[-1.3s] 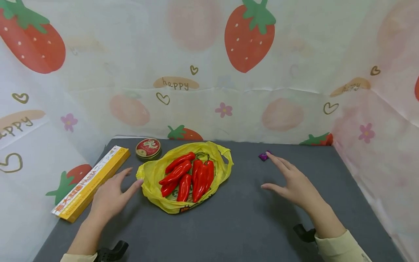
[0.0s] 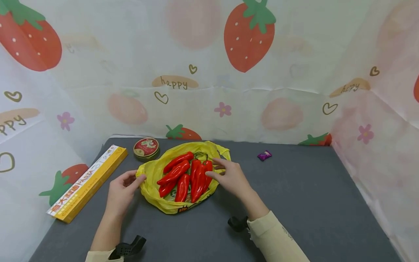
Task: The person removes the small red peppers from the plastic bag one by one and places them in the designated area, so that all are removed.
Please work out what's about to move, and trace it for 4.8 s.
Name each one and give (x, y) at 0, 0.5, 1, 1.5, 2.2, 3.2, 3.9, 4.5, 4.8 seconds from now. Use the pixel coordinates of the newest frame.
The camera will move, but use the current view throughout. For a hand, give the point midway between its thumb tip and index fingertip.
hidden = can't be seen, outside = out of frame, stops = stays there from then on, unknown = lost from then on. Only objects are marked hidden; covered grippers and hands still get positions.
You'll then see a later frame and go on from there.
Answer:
small red pepper: (199, 182) (199, 182) (197, 180) (221, 177) (259, 180) (310, 192) (316, 192) stops
right hand: (206, 164) (199, 163) (197, 164) (221, 159) (257, 161) (301, 172) (303, 174) (307, 170) (303, 165)

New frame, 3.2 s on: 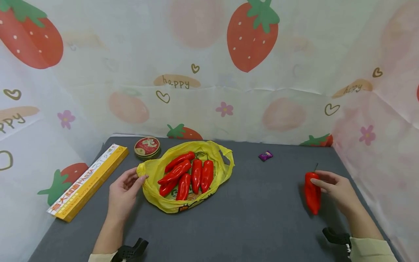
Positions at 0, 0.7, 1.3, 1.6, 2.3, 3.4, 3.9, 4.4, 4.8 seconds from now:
small red pepper: (312, 193) (320, 193) stops
right hand: (303, 172) (304, 175) (308, 171) (305, 166) (264, 160) (204, 158) (200, 162) (199, 157) (200, 154)

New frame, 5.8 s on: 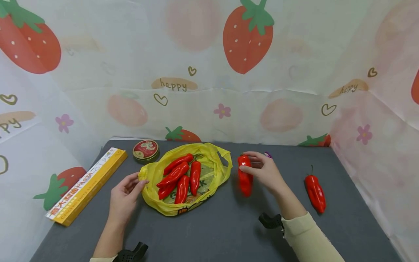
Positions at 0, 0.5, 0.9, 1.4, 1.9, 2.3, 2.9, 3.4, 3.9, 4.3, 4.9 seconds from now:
small red pepper: (245, 175) (270, 180) (290, 186) (305, 193) (303, 196) stops
right hand: (237, 159) (261, 162) (280, 167) (291, 174) (289, 177) (290, 178) (290, 175) (262, 164) (224, 156) (205, 153) (192, 157)

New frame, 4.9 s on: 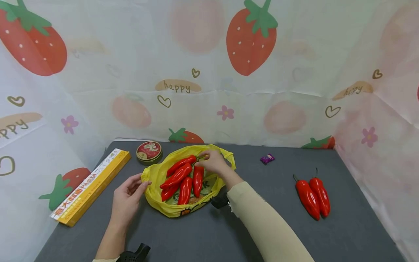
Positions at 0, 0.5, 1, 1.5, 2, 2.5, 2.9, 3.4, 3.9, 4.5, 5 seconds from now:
small red pepper: (198, 180) (198, 180) (200, 175) (208, 172) (224, 173) (256, 180) (280, 190) (292, 199) (299, 199) stops
right hand: (195, 158) (194, 164) (197, 158) (204, 154) (219, 155) (251, 162) (272, 171) (281, 179) (287, 181) (281, 177) (249, 164)

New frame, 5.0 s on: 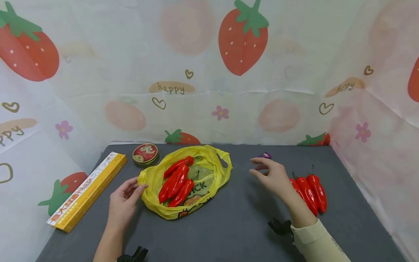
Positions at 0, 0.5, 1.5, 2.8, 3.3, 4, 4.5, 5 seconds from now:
small red pepper: (179, 180) (179, 180) (179, 180) (204, 166) (239, 169) (280, 195) (285, 197) (286, 198)
right hand: (245, 163) (214, 154) (181, 162) (202, 148) (241, 154) (267, 174) (272, 176) (274, 175)

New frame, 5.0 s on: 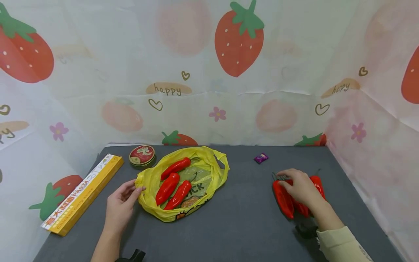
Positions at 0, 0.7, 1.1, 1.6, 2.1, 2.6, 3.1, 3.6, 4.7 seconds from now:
small red pepper: (318, 188) (319, 193) stops
small red pepper: (179, 195) (179, 195) (179, 195) (179, 195) (179, 195) (179, 195) (179, 195) (179, 195) (206, 183)
right hand: (272, 175) (302, 177) (305, 179) (278, 165) (234, 164) (202, 162) (187, 171) (184, 183) (202, 164)

